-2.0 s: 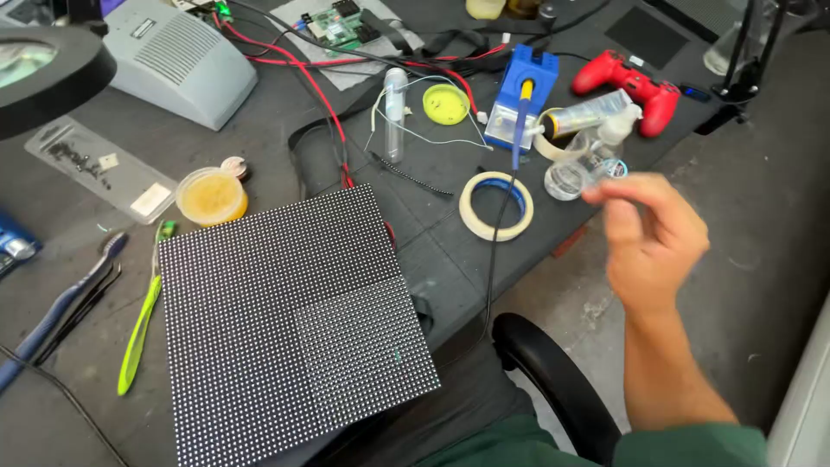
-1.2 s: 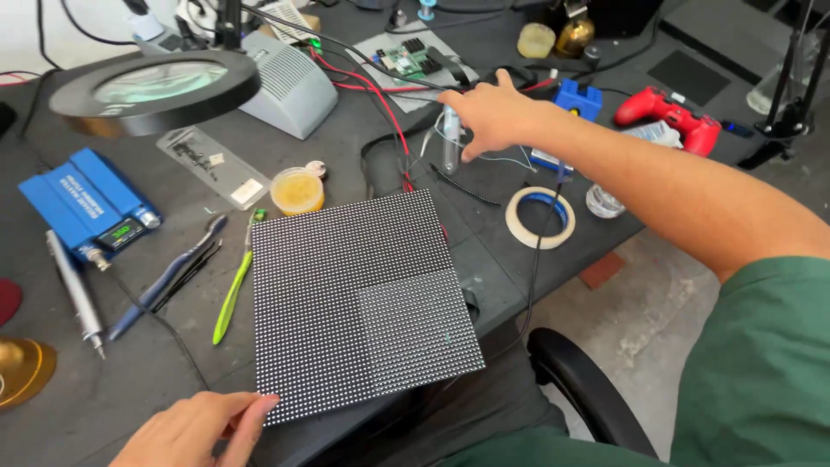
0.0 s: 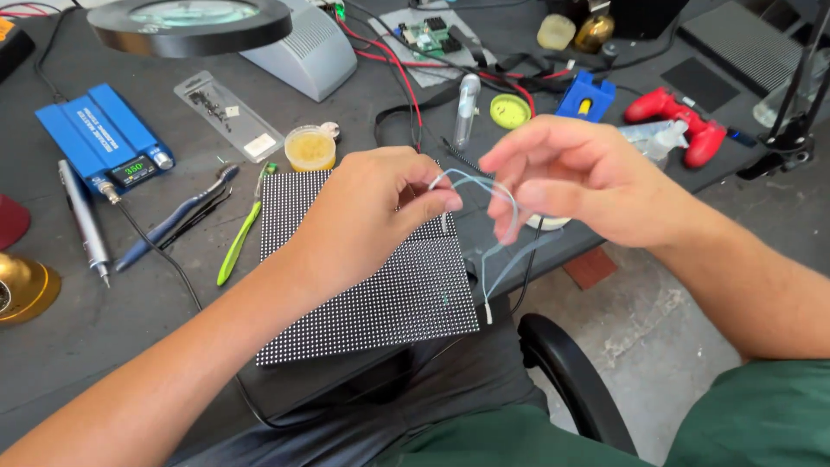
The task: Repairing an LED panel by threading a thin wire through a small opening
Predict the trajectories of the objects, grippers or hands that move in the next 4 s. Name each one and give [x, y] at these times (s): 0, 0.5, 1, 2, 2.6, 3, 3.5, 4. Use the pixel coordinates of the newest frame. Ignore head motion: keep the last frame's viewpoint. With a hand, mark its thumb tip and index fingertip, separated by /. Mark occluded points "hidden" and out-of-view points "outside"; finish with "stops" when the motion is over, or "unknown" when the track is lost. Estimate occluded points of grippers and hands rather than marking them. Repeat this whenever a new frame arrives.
thin light-blue wire leads: [503, 227] [501, 312] [440, 292] [434, 300] [421, 300] [418, 302] [412, 296] [410, 296]
left hand: [457, 201]/[441, 205] [469, 256]/[467, 249] [420, 196]/[434, 218] [422, 228]/[432, 225] [422, 232]/[422, 224] [422, 228]/[421, 230] [426, 223]/[422, 232] [429, 223]/[422, 234]
right hand: [520, 190]/[484, 164] [462, 267]/[470, 268] [508, 309]/[494, 297] [451, 290]/[456, 286] [441, 292]/[440, 289] [426, 296]/[425, 290] stops

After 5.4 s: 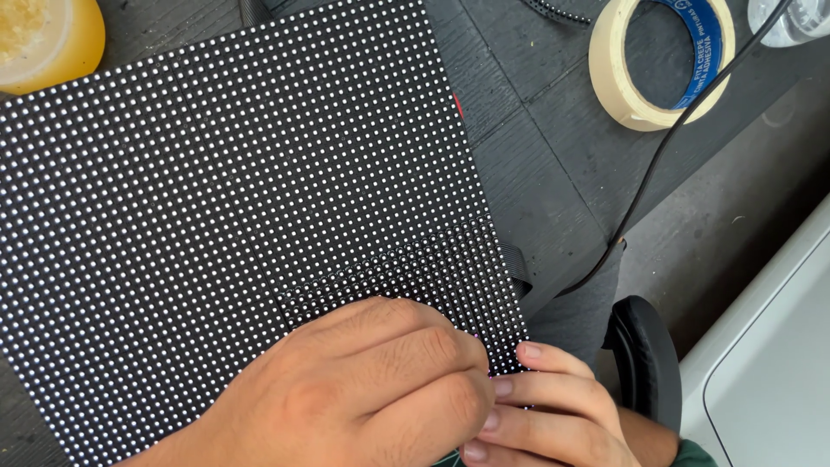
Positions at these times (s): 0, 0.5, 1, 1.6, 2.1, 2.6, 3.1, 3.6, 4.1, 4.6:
left hand: [478, 388]/[457, 413] [475, 386]/[456, 413] [476, 392]/[455, 416] [470, 389]/[445, 417] [474, 388]/[447, 416] [489, 403]/[443, 423] [481, 398]/[448, 414] [478, 389]/[439, 416] [476, 387]/[435, 412] [475, 387]/[435, 411]
right hand: [477, 437]/[463, 445] [484, 436]/[459, 438] [482, 435]/[461, 436] [481, 433]/[462, 438] [485, 433]/[459, 435] [471, 421]/[449, 436] [475, 430]/[447, 440] [463, 435]/[446, 451] [465, 427]/[450, 439] [470, 442]/[450, 444]

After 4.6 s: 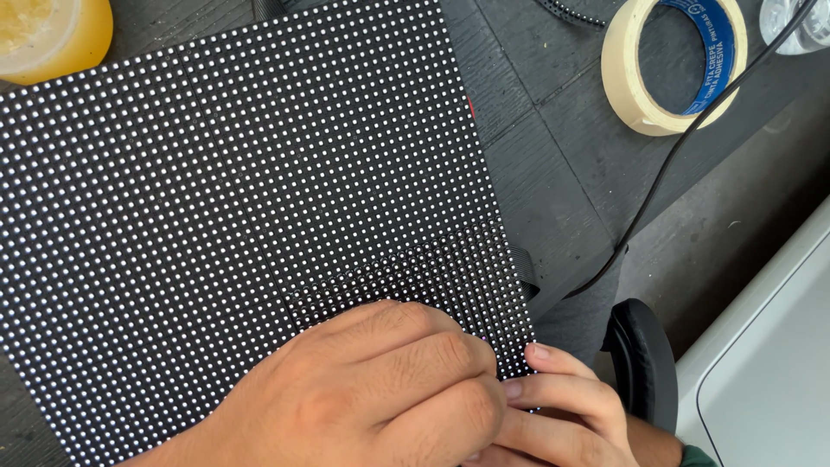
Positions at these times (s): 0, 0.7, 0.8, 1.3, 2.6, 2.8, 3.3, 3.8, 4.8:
left hand: [495, 396]/[452, 418] [497, 397]/[458, 417] [497, 397]/[454, 419] [501, 403]/[460, 421] [500, 399]/[469, 418] [502, 399]/[470, 416] [503, 400]/[469, 416] [505, 402]/[469, 415] [509, 408]/[473, 426]
right hand: [480, 447]/[459, 449] [481, 451]/[460, 451] [481, 451]/[460, 452] [483, 452]/[465, 449] [493, 432]/[460, 445] [491, 432]/[462, 445] [487, 440]/[459, 449] [484, 456]/[464, 449] [499, 440]/[464, 448]

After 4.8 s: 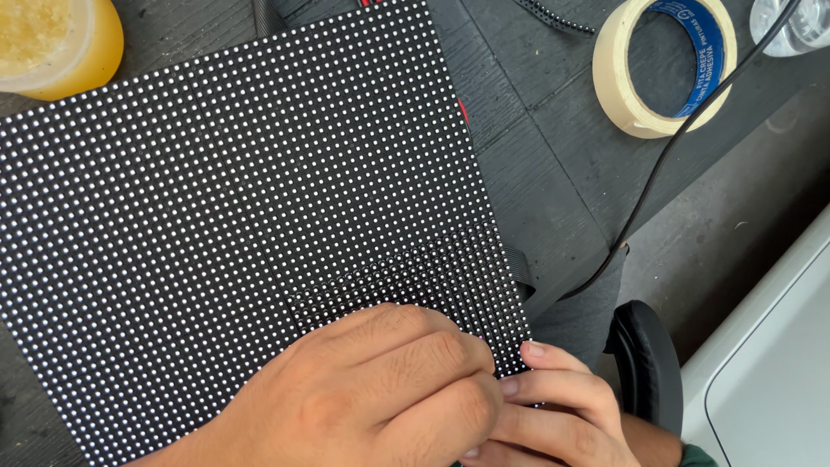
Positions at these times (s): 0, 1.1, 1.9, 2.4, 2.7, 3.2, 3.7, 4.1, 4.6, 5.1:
left hand: [491, 395]/[459, 414] [487, 389]/[458, 411] [494, 399]/[476, 407] [494, 395]/[477, 402] [490, 390]/[477, 397] [491, 391]/[476, 399] [488, 388]/[476, 400] [489, 391]/[474, 399] [487, 391]/[478, 396] [486, 389]/[471, 403]
right hand: [490, 432]/[457, 440] [491, 438]/[458, 438] [476, 441]/[458, 437] [481, 438]/[457, 440] [479, 434]/[456, 439] [476, 437]/[457, 440] [481, 437]/[459, 440] [480, 436]/[459, 436] [504, 395]/[455, 373] [482, 440]/[457, 440]

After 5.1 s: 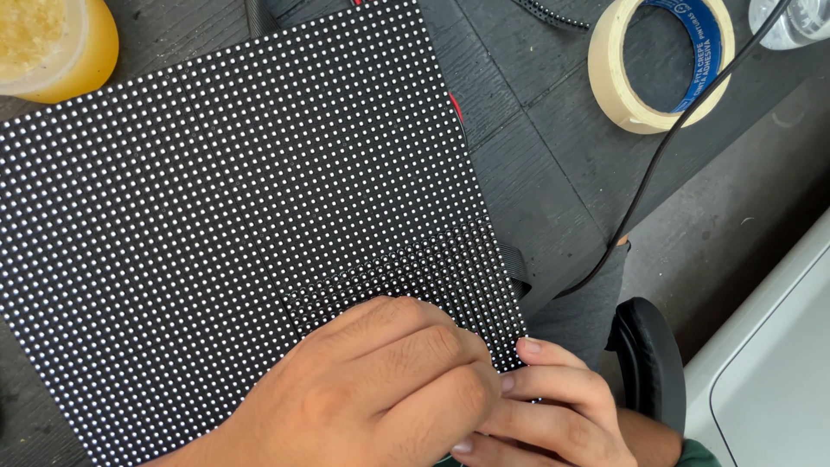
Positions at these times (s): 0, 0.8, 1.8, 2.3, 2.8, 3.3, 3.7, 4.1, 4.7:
right hand: [477, 436]/[451, 437] [476, 440]/[453, 434] [527, 382]/[485, 409] [477, 437]/[454, 431] stops

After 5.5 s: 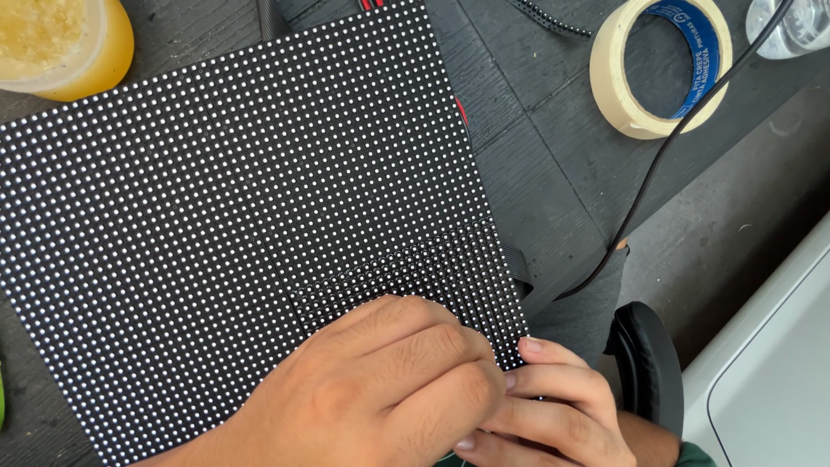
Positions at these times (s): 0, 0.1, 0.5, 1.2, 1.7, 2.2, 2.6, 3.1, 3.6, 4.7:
left hand: [480, 380]/[470, 397] [480, 380]/[467, 400] [476, 381]/[468, 398] [478, 388]/[467, 406] [479, 388]/[466, 408] [475, 391]/[465, 406] [479, 391]/[469, 407] [477, 387]/[465, 403] [442, 347]/[451, 362] outside
right hand: [483, 435]/[458, 434] [479, 434]/[457, 433] [478, 429]/[457, 432] [483, 430]/[456, 434] [487, 433]/[458, 434] [486, 428]/[457, 433] [485, 432]/[456, 436] [482, 434]/[459, 437] outside/[624, 464] outside

